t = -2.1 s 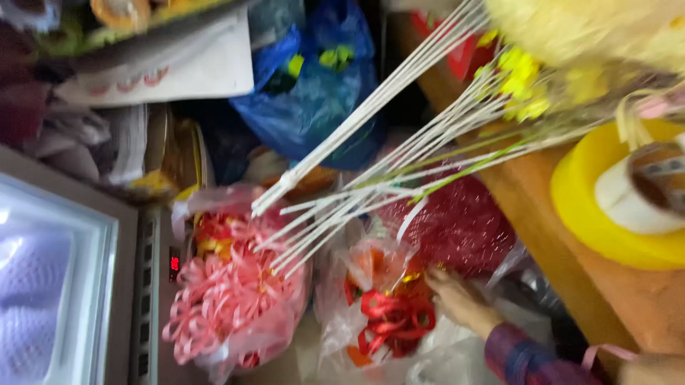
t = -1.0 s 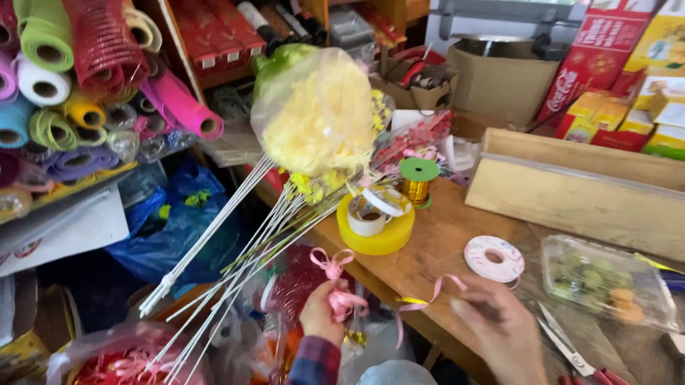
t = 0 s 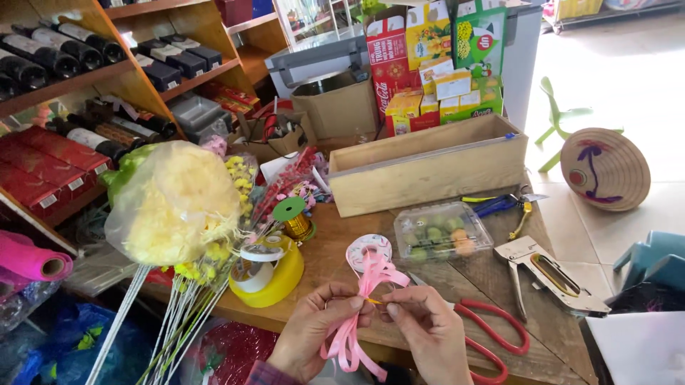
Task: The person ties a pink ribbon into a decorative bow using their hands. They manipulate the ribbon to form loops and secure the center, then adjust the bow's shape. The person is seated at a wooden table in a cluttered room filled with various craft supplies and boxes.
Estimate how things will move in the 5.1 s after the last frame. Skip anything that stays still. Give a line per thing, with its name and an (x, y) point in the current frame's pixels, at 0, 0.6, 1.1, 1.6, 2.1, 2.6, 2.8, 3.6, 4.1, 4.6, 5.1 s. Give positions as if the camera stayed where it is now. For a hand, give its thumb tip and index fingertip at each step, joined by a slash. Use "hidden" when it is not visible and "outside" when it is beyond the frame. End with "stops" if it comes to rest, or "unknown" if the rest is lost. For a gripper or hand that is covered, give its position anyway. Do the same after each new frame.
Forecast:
pink ribbon bow: (362, 305) (361, 307) (360, 304) (359, 310) (359, 319) (364, 313) (371, 315) (403, 306) (379, 321) (374, 325) (381, 297)
gold twist tie: (375, 302) (340, 308) (355, 306) (373, 299) (370, 304) (376, 308) (378, 304) (384, 314) (387, 321) (384, 325) (402, 312)
left hand: (359, 302)/(355, 295) (360, 305)/(360, 304) (352, 307)/(357, 295) (366, 304)/(371, 292) (365, 306)/(371, 295) (372, 312)/(377, 295) (374, 312)/(378, 295) (384, 327)/(396, 322) (384, 325)/(381, 307) (383, 330)/(383, 312) (383, 322)/(391, 303)
right hand: (389, 308)/(388, 301) (365, 318)/(352, 303) (369, 316)/(360, 316) (395, 306)/(393, 300) (378, 315)/(373, 313) (383, 309)/(380, 311) (389, 301)/(387, 302) (389, 298)/(390, 303) (390, 325)/(388, 316) (380, 328)/(379, 321) (393, 316)/(384, 315)

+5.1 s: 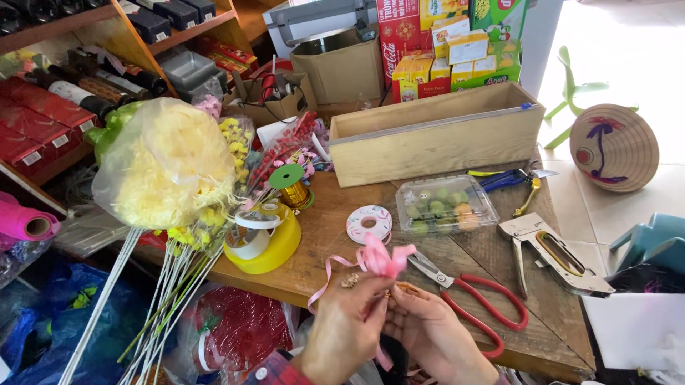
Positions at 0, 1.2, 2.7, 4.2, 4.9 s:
pink ribbon bow: (383, 273) (398, 286) (406, 305) (381, 304) (387, 304)
gold twist tie: (405, 289) (410, 306) (395, 305) hidden (385, 302)
left hand: (385, 299)/(395, 280) (394, 312)/(405, 297) (383, 303)/(385, 299) (354, 269)/(369, 269) (388, 316)/(387, 296)
right hand: (394, 292)/(385, 291) (409, 311)/(401, 300) (414, 301)/(404, 299) (432, 293)/(424, 294) (403, 288)/(399, 289)

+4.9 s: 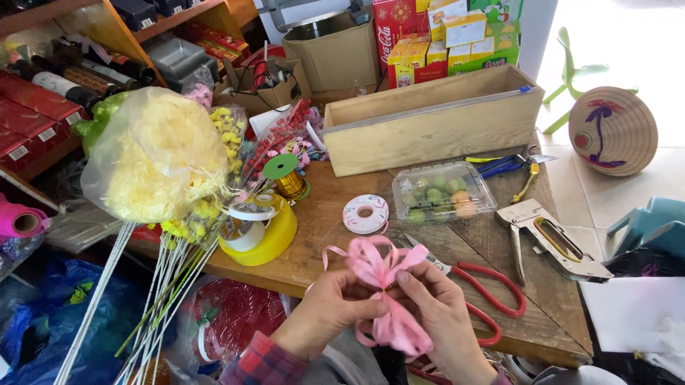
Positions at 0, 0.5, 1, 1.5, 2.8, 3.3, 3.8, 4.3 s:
pink ribbon bow: (385, 293) (387, 284) (380, 263) (384, 280) (392, 301) (380, 286) (378, 288) (406, 273)
gold twist tie: (383, 291) (385, 283) (383, 263) (383, 281) hidden hidden hidden hidden
left hand: (387, 305)/(385, 284) (381, 290)/(378, 284) (375, 276)/(376, 271) (376, 288)/(369, 280) (388, 299)/(387, 289) (381, 286)/(379, 276) (375, 277)/(373, 276) (347, 255)/(347, 248)
right hand: (402, 277)/(397, 277) (422, 284)/(413, 277) (414, 289)/(402, 283) (408, 297)/(403, 279) (388, 308)/(384, 307) (393, 293)/(389, 290) (381, 300)/(382, 292) (416, 281)/(416, 268)

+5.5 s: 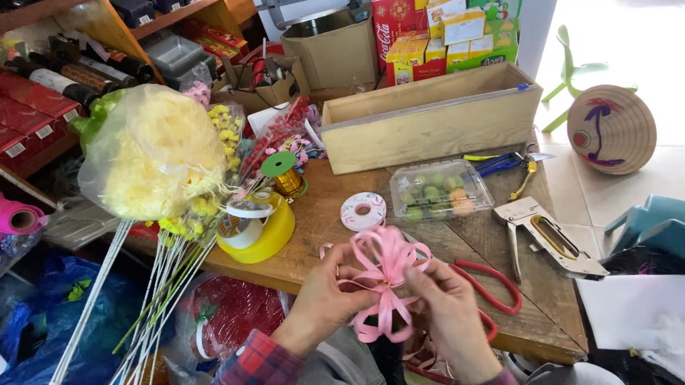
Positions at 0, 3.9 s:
pink ribbon strand: (325, 249) (340, 166)
left hand: (382, 297)/(369, 256) (362, 68)/(393, 80)
right hand: (406, 274)/(406, 275) (501, 319)/(493, 299)

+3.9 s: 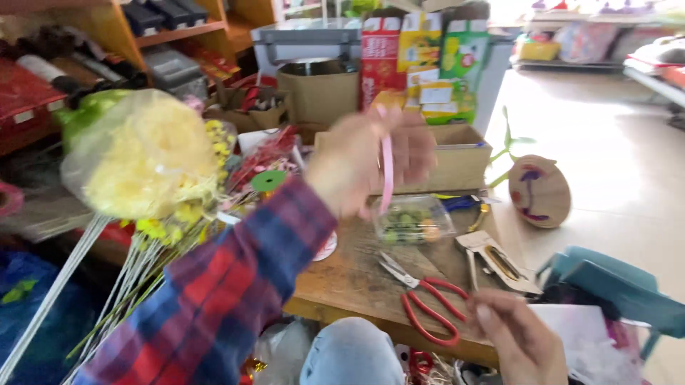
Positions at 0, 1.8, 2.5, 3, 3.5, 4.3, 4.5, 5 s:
white spool of pink ribbon: (324, 245) outside outside outside outside outside outside outside
pink ribbon strand: (386, 171) outside outside hidden hidden outside outside outside
right hand: (477, 312)/(470, 298) outside outside outside outside outside outside outside

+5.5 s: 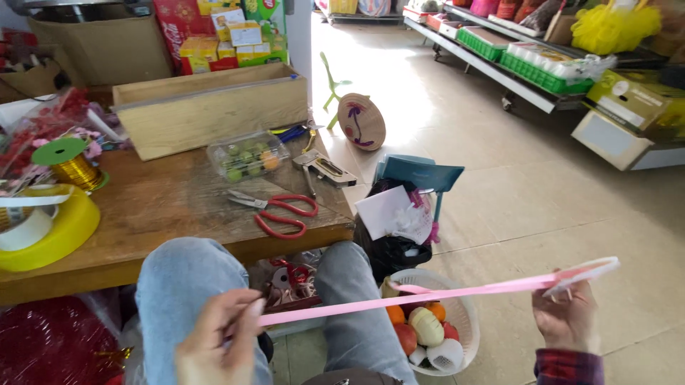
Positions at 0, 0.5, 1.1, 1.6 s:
white spool of pink ribbon: (578, 275) (549, 256) (426, 310) (378, 318)
pink ribbon strand: (401, 299) (373, 311) (280, 366) (226, 370)
left hand: (258, 305)/(260, 297) (231, 336)/(238, 325) outside/(120, 374) outside
right hand: (567, 269)/(568, 274) (533, 259)/(547, 262) (433, 298)/(433, 299) (358, 331)/(363, 300)

